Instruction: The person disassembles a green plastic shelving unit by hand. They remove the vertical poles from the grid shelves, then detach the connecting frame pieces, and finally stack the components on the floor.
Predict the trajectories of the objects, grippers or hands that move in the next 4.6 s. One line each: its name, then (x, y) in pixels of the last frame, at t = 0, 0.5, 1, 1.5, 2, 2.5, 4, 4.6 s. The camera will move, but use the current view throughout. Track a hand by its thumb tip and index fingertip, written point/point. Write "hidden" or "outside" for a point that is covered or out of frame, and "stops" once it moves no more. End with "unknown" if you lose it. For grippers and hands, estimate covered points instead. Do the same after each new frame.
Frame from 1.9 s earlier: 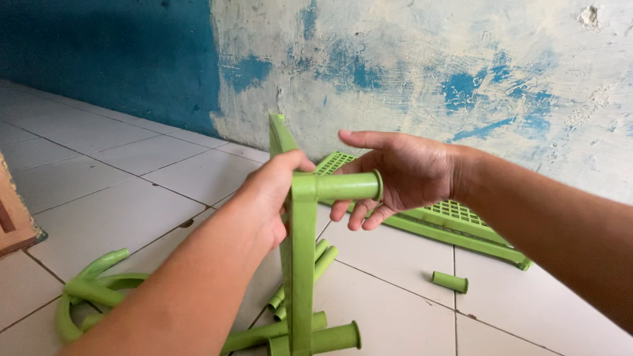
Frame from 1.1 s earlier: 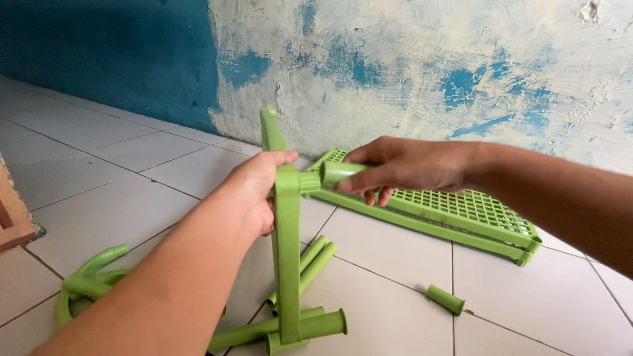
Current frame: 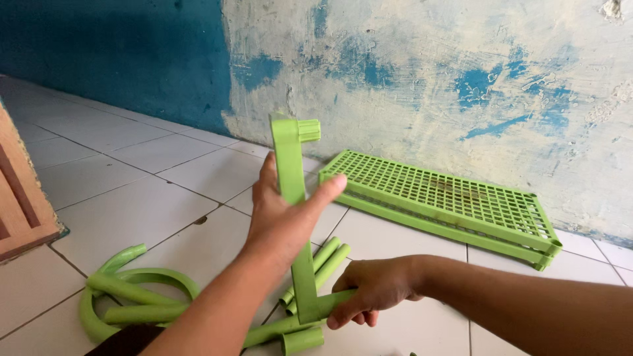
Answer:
green plastic grid shelf: (294, 208) (281, 193) (280, 188) (290, 185) (331, 147) (386, 150) (439, 168) (439, 181)
short green flanged foot: (338, 304) (324, 295) (340, 281) (401, 336) stops
left hand: (323, 176)/(271, 155) (301, 185)/(272, 158) (301, 183)/(269, 153) (312, 179)/(274, 152) (331, 145)/(282, 162) (287, 181)/(299, 206) (411, 174)/(414, 180) (394, 189)/(391, 194)
right hand: (331, 327)/(349, 326) (328, 313)/(332, 292) (349, 278)/(352, 279) (341, 311)/(343, 269) (359, 212)/(358, 210) (515, 161)/(491, 164) (502, 196)/(497, 196) (501, 209)/(493, 215)

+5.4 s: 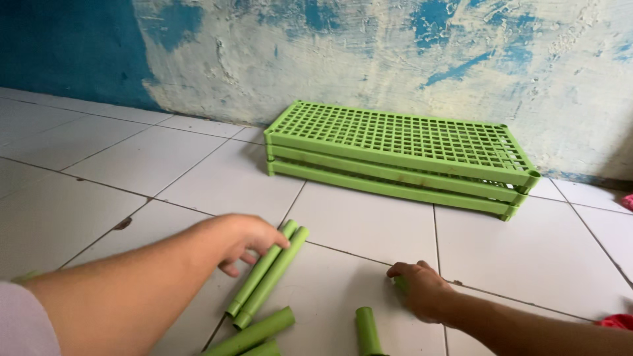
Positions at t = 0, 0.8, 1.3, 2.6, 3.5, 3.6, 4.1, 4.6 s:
short green flanged foot: (405, 287) (379, 282) stops
short green flanged foot: (262, 350) outside (377, 317) stops
pair of straight green poles: (267, 274) (267, 274) (267, 274) (328, 233) (398, 130) (403, 134) (406, 134) (398, 131)
straight green pole: (249, 334) (249, 334) (245, 348) (310, 233) (382, 139) (383, 139) (385, 131) (384, 130)
straight green pole: hidden outside (328, 264) (346, 247) (414, 128) (420, 141) (423, 145) (414, 139)
left hand: (288, 246)/(280, 251) outside/(233, 328) outside/(238, 335) (318, 257)/(321, 246) (398, 135)/(394, 143) (394, 151)/(389, 149) (386, 150)/(375, 137) (386, 155)/(374, 143)
right hand: (413, 304)/(388, 276) outside/(338, 353) (319, 272)/(327, 265) (327, 254)/(325, 256) (404, 122)/(402, 127) (402, 136)/(404, 138) (404, 137)/(421, 139) (393, 142)/(411, 128)

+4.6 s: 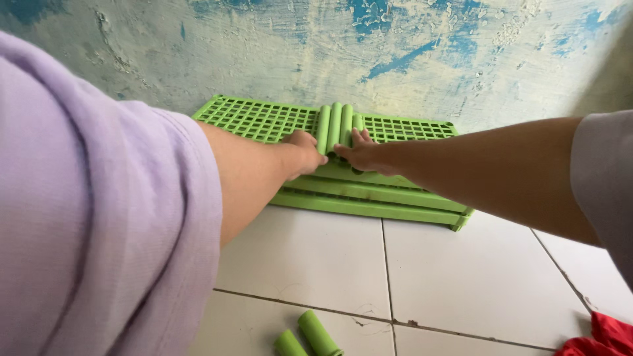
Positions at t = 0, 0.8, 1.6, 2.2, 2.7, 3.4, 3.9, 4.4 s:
straight green pole: hidden hidden hidden outside outside (262, 187) (302, 117) (319, 133)
bunch of three straight green poles: hidden hidden outside outside outside (359, 175) (404, 123) (400, 138)
left hand: (327, 161)/(313, 146) (147, 251)/(134, 238) outside outside outside (286, 180)/(290, 179) (311, 122)/(307, 121) (320, 139)/(315, 129)
right hand: (334, 145)/(354, 127) (114, 258)/(146, 226) outside outside outside/(156, 331) (332, 173)/(337, 179) (382, 126)/(392, 133) (393, 133)/(404, 140)

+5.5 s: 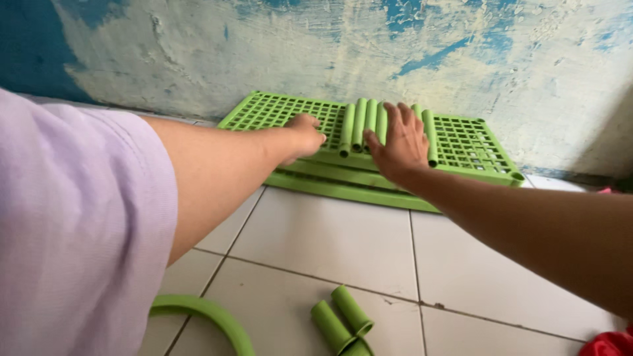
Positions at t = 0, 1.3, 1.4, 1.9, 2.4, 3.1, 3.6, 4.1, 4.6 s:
short green flanged foot: (332, 326) (332, 326) (332, 326) (332, 326) (332, 326) (332, 326) (332, 326) (332, 316) (357, 334)
short green flanged foot: (352, 310) (352, 310) (352, 310) (352, 310) (352, 310) (352, 310) (352, 310) (349, 304) (369, 338)
curved green handle tube: hidden (66, 211) (100, 176) (232, 101) (261, 110) (261, 114) (259, 121) stops
curved green handle tube: (206, 309) (201, 148) (234, 107) (293, 73) (297, 108) (291, 105) (284, 112) stops
left hand: (321, 140)/(315, 125) (153, 218)/(159, 223) (177, 185)/(181, 193) (264, 119)/(259, 121) (284, 125)/(273, 123) (289, 139)/(280, 132) (301, 211)/(291, 200) outside outside
right hand: (362, 138)/(384, 109) (238, 157)/(237, 175) (262, 122)/(252, 138) (304, 107)/(308, 78) (315, 133)/(305, 115) (311, 140)/(308, 131) (304, 231)/(300, 197) outside/(324, 341) outside/(355, 332)

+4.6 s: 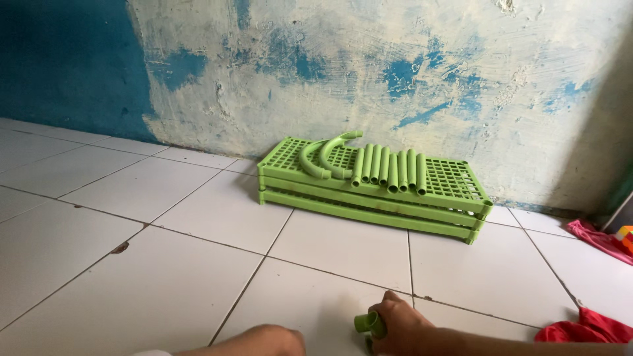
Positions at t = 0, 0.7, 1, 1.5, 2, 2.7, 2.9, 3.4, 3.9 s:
short green flanged foot: hidden (327, 297) (331, 282) (335, 194) (331, 152) hidden hidden hidden hidden
short green flanged foot: (370, 322) (369, 318) (373, 302) (368, 185) (356, 139) hidden hidden hidden hidden
short green flanged foot: (380, 326) (376, 336) (380, 308) (377, 188) (364, 141) hidden hidden hidden hidden
short green flanged foot: (374, 341) (377, 345) (386, 328) (363, 193) (352, 145) hidden hidden hidden hidden
left hand: (318, 352)/(312, 345) (328, 275)/(327, 274) (331, 260)/(330, 260) (330, 183)/(326, 192) (328, 142)/(326, 146) (352, 152)/(347, 154) (369, 149)/(366, 151) (369, 157)/(364, 155) (237, 262)/(232, 239)
right hand: (373, 347)/(369, 321) outside/(370, 338) (360, 316)/(369, 307) (367, 168)/(368, 185) (350, 123)/(355, 137) (365, 141)/(357, 150) (373, 136)/(363, 144) (374, 136)/(356, 151) unknown

